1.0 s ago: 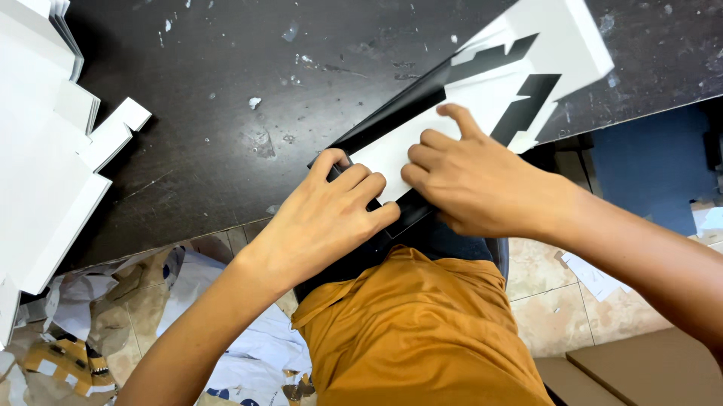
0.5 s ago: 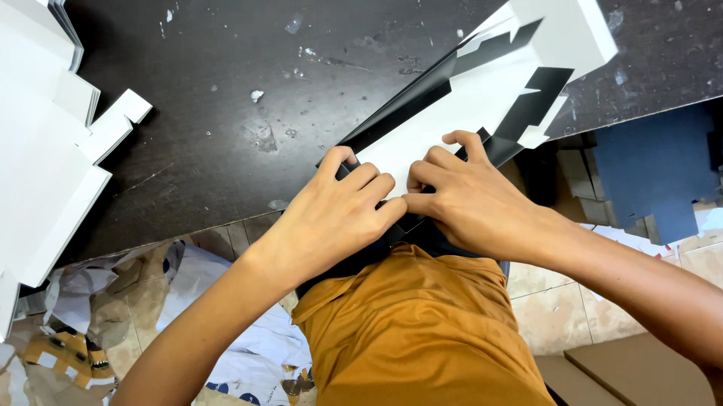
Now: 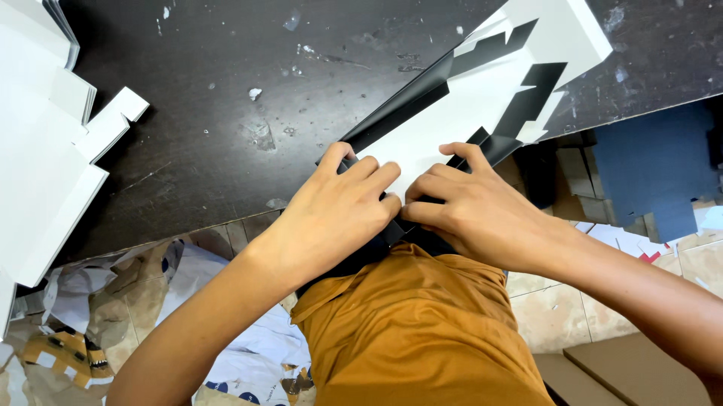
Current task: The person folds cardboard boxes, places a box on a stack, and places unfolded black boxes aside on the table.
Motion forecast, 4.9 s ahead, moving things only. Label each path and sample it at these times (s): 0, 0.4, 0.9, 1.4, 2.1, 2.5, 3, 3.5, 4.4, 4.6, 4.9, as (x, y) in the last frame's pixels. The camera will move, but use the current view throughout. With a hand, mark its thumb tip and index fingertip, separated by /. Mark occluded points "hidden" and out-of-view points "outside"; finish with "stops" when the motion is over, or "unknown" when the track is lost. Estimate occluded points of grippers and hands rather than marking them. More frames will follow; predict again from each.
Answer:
black and white cardboard box: (463, 112) (478, 99) (476, 106) (477, 109) (483, 106) (443, 176) (419, 167) (410, 170) (412, 163) stops
left hand: (371, 201)/(373, 214) (368, 209)/(371, 138) (363, 170)/(324, 95) (364, 169)/(335, 95) (366, 163)/(335, 88) (340, 85)/(330, 21) (350, 103)/(352, 39) (403, 223)/(396, 221) (403, 209)/(398, 206) (405, 208)/(397, 205) (393, 201)/(402, 201)
right hand: (423, 217)/(409, 218) (411, 200)/(393, 187) (394, 213)/(372, 149) (388, 219)/(370, 150) (413, 225)/(376, 136) (483, 152)/(452, 114) (452, 156)/(447, 109) (470, 229)/(447, 219) (447, 194)/(440, 205) (451, 187)/(445, 199) (432, 190)/(446, 195)

